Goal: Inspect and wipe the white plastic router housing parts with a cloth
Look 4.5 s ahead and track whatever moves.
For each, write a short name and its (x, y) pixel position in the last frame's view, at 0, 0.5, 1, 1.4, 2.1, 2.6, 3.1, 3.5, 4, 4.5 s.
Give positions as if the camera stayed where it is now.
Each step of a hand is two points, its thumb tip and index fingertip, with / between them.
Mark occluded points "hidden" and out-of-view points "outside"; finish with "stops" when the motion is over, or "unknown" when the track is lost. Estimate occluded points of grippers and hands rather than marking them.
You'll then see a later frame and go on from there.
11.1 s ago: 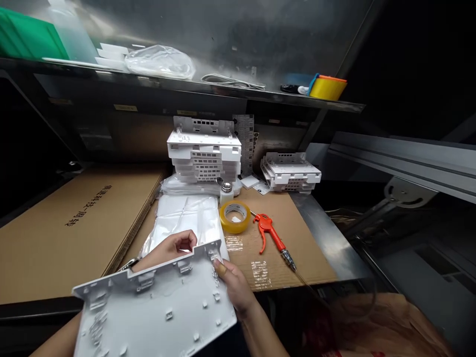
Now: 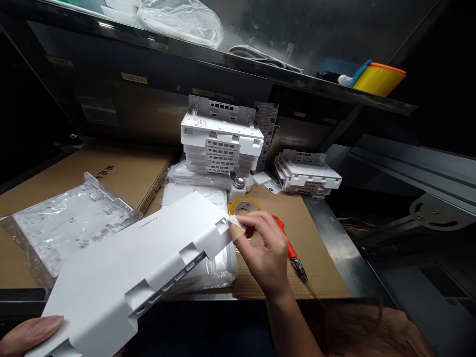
white plastic router housing: hidden hidden (154, 276) (160, 277) (171, 268) (174, 265) (167, 270) (174, 271) (188, 261) (181, 265)
small white wiping cloth: (234, 222) (228, 232) (232, 237) (203, 261) (207, 259) (163, 299) (133, 327) outside (259, 294) (280, 267)
right hand: (238, 223)/(234, 219) (231, 240)/(227, 236) (235, 245)/(232, 239) (208, 267)/(202, 262) (213, 268)/(208, 262) (179, 295)/(170, 294) (143, 350)/(121, 338) outside/(120, 351) (250, 295)/(249, 296) (283, 268)/(277, 264)

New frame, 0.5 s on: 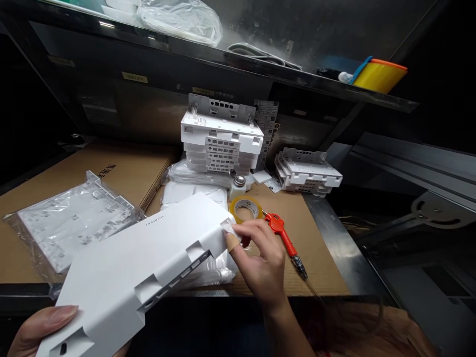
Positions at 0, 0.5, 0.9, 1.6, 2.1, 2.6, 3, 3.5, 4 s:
white plastic router housing: hidden (156, 272) (161, 272) (172, 264) (174, 260) (168, 265) (175, 267) (189, 257) (182, 261)
small white wiping cloth: (228, 228) (232, 234) (203, 256) (207, 255) (164, 292) (135, 319) (124, 347) (258, 289) (280, 264)
right hand: (231, 236)/(227, 232) (235, 241)/(232, 235) (208, 263)/(202, 258) (213, 263)/(208, 258) (179, 289)/(170, 288) (145, 341)/(123, 329) (143, 352)/(122, 341) (249, 290)/(248, 291) (282, 264)/(277, 260)

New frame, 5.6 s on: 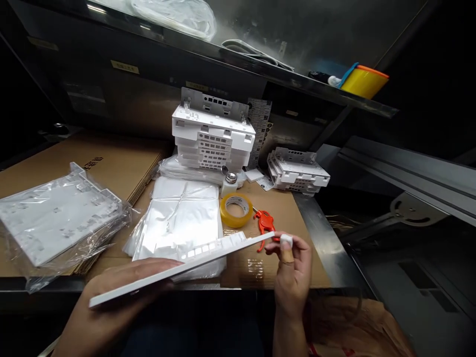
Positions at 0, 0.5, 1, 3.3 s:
white plastic router housing: (186, 266) (204, 258) (204, 245) (179, 279)
small white wiping cloth: (286, 241) (278, 231) (268, 240) (247, 222)
left hand: (174, 277)/(172, 266) (175, 279)/(185, 276) (158, 237)/(185, 220) (121, 275)/(133, 251)
right hand: (286, 243)/(285, 239) (281, 232)/(273, 237) (269, 239)/(265, 236) (254, 224)/(251, 219)

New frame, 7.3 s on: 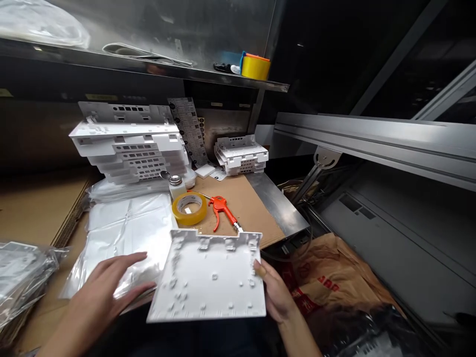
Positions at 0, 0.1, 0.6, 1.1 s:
white plastic router housing: (212, 276) (234, 259) (251, 246) (247, 246)
clear plastic bag: (125, 243) (125, 243) (128, 245) (134, 252)
left hand: (145, 282)/(143, 257) (147, 285)/(149, 264) (146, 283)/(145, 266) (139, 257)/(127, 253)
right hand: (254, 261)/(241, 255) (271, 257)/(263, 248) (281, 252)/(277, 243) (279, 252)/(276, 242)

